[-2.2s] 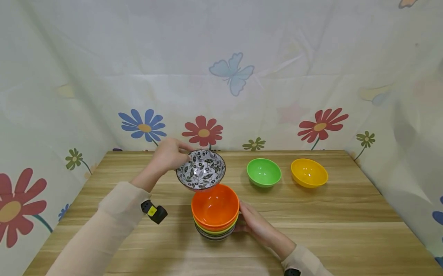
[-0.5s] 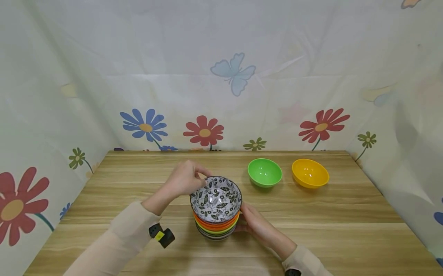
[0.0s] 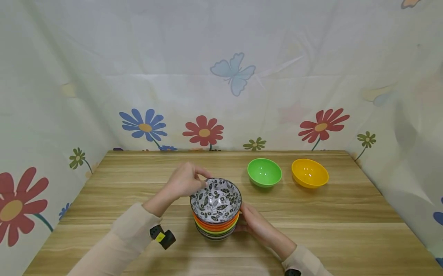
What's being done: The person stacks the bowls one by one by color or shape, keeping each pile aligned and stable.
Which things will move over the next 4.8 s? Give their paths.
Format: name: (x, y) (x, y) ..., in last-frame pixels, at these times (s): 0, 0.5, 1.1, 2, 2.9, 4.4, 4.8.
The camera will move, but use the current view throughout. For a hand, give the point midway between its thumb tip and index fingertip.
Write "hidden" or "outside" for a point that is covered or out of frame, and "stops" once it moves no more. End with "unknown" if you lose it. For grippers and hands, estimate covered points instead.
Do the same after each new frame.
left hand: (214, 181) (214, 181) (213, 182) (213, 181) (201, 184) (201, 198) (202, 198)

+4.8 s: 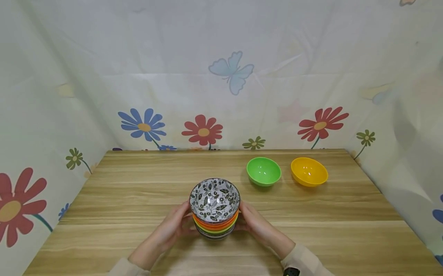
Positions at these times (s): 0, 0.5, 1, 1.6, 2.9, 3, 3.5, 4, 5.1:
right hand: (234, 197) (235, 197) (236, 198) (239, 197) (249, 181) (251, 179) (263, 170) (271, 164) (280, 166)

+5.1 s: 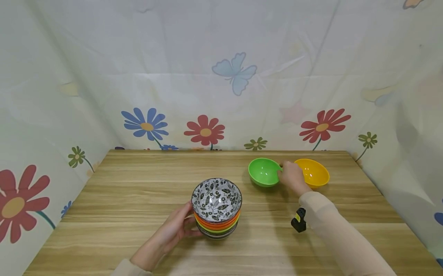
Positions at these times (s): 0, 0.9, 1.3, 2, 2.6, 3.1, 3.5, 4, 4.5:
green plastic bowl: (266, 172) (266, 172) (266, 172) (264, 171) (259, 170) (255, 166) (250, 163) (244, 161) (237, 165)
right hand: (281, 167) (283, 168) (283, 167) (280, 164) (273, 158) (267, 153) (262, 149) (256, 146) (249, 147)

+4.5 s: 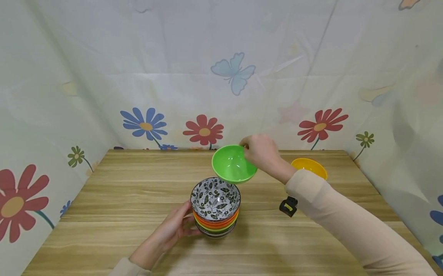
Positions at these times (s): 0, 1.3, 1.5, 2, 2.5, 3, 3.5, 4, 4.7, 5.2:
green plastic bowl: (235, 164) (217, 180) (215, 184) (214, 192) (214, 195) stops
right hand: (247, 147) (229, 158) (227, 163) (225, 170) (227, 173) (227, 174) (227, 174) (224, 174) (226, 166) (238, 171)

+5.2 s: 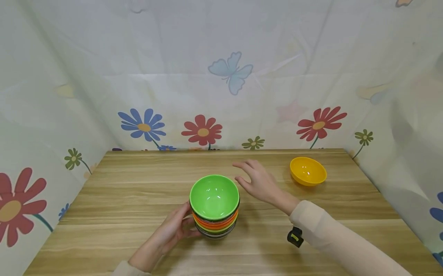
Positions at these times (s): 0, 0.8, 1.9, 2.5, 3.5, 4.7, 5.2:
right hand: (237, 171) (267, 169) (311, 163) (320, 165) (324, 176) (321, 172) (314, 168)

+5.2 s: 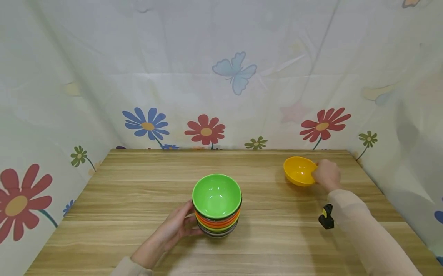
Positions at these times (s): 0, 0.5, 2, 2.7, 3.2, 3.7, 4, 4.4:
yellow plastic bowl: (301, 171) (293, 169) (263, 159) (250, 157) (242, 160) (234, 162) (229, 167) (221, 177)
right hand: (317, 169) (307, 165) (275, 148) (262, 143) (253, 143) (245, 145) (240, 150) (232, 157)

